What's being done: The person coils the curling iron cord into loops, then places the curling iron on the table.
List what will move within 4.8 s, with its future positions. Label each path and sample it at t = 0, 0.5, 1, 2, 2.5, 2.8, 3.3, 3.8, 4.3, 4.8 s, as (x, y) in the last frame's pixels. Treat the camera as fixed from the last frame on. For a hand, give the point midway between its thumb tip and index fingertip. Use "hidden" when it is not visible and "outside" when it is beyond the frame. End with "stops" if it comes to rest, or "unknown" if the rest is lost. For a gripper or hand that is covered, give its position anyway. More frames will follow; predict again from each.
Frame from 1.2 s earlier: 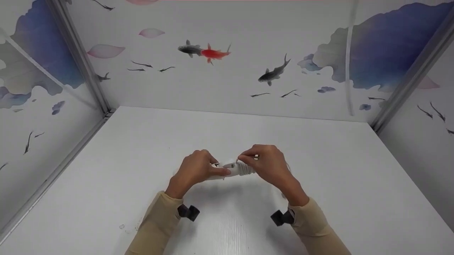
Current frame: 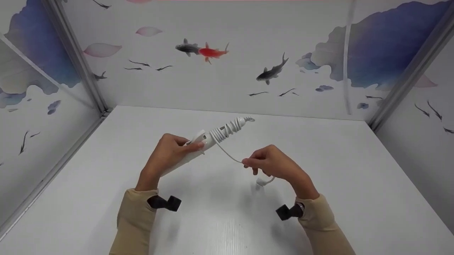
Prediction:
white curling iron with cord: (206, 142) (220, 158) (229, 181) (225, 161) (218, 153) (215, 151) (216, 154) (218, 159) (226, 177) (229, 184)
left hand: (204, 148) (215, 161) (227, 180) (219, 167) (214, 158) (212, 156) (213, 158) (213, 162) (219, 179) (225, 182)
right hand: (248, 166) (250, 164) (250, 168) (242, 159) (237, 166) (235, 174) (231, 185) (237, 181) (246, 177) (244, 173)

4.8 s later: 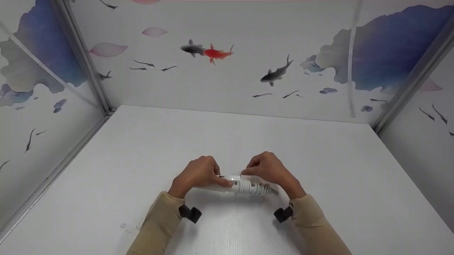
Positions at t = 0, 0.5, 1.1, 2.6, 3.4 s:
white curling iron with cord: (233, 185) (231, 175) (228, 168) stops
left hand: (228, 183) (228, 176) (224, 168) stops
right hand: (247, 174) (242, 166) (239, 171) (240, 172) (241, 166)

